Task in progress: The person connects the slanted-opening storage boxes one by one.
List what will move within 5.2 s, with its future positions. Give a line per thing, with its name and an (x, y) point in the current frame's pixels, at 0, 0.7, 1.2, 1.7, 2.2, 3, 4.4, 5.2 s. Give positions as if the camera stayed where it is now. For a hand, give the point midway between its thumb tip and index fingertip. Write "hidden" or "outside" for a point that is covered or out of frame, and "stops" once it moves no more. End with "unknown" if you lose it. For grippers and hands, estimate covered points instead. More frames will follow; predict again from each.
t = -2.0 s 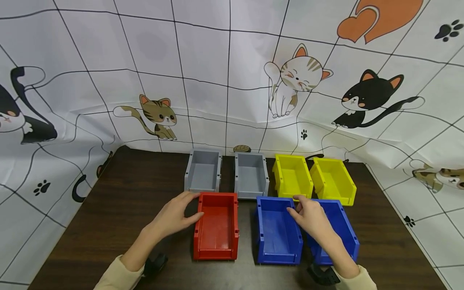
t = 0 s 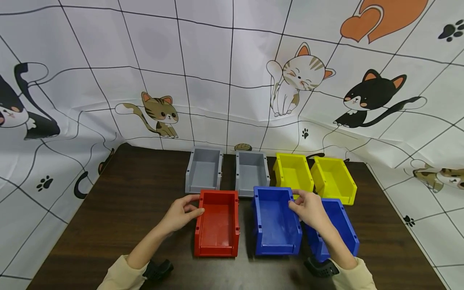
blue storage box: (277, 221) (268, 215) (266, 216) (263, 217) (263, 218) (262, 218) hidden (260, 222)
right hand: (288, 196) (279, 189) (277, 190) (275, 192) (275, 193) (241, 197) unknown

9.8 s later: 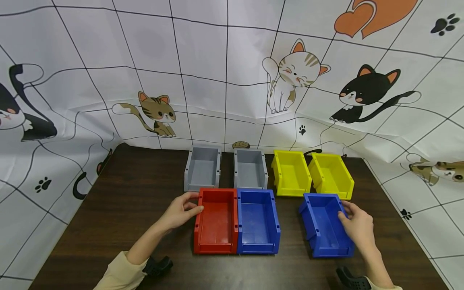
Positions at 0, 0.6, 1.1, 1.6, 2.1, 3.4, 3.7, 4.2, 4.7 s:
blue storage box: (327, 225) (323, 222) (317, 218) (308, 214) (303, 214) (301, 215) (301, 216) hidden hidden
right hand: (338, 207) (334, 205) (329, 200) (320, 195) (316, 194) (280, 198) (277, 200) unknown

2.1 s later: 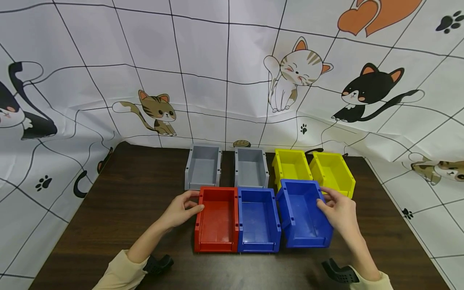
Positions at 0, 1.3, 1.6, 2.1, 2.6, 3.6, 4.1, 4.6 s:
blue storage box: (304, 213) (302, 215) (303, 215) hidden hidden hidden hidden (296, 220)
right hand: (317, 194) (281, 197) (278, 199) unknown

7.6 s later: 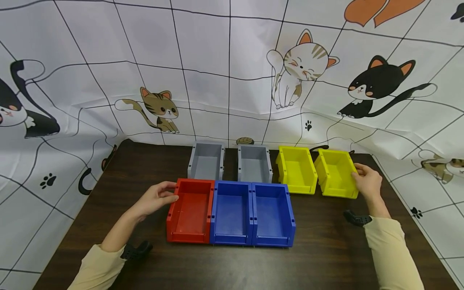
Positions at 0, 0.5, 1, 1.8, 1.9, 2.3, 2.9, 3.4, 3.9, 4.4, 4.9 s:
yellow storage box: (337, 173) (340, 175) (353, 179) (336, 200) (333, 203) (323, 208) (320, 209) (317, 211) (315, 211) (312, 214) (311, 217)
right hand: (351, 168) (355, 171) (370, 173) (351, 190) (348, 192) (339, 198) (335, 198) (332, 201) (296, 198) (284, 202) (282, 204)

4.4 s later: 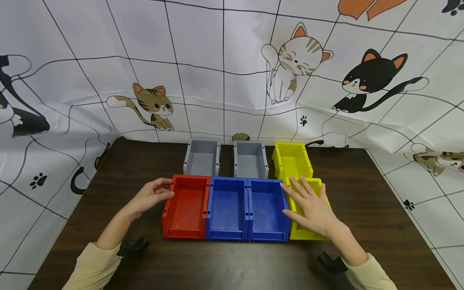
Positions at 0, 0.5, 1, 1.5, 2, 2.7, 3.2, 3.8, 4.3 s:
red storage box: (187, 207) (187, 207) (187, 207) (178, 208) (169, 208) (163, 207) (160, 207) (156, 207) (156, 207)
blue storage box: (228, 209) (228, 209) (228, 209) (219, 208) (211, 207) (204, 207) (201, 208) (197, 207) (197, 207)
blue storage box: (268, 210) (268, 210) (268, 210) (260, 209) (252, 207) (246, 208) (243, 207) (239, 207) (239, 207)
yellow storage box: (308, 209) (307, 211) (307, 211) (299, 210) (291, 207) (285, 207) (282, 207) (278, 207) (278, 208)
yellow storage box: (292, 164) (292, 164) (292, 164) (292, 164) (292, 164) (292, 165) (296, 165) (324, 173) (334, 186)
left hand: (173, 187) (172, 187) (172, 187) (163, 187) (155, 187) (149, 187) (145, 187) stops
right hand: (280, 197) (278, 199) (283, 191) (303, 162) (308, 156) (303, 156) (308, 157) (335, 164) (347, 175)

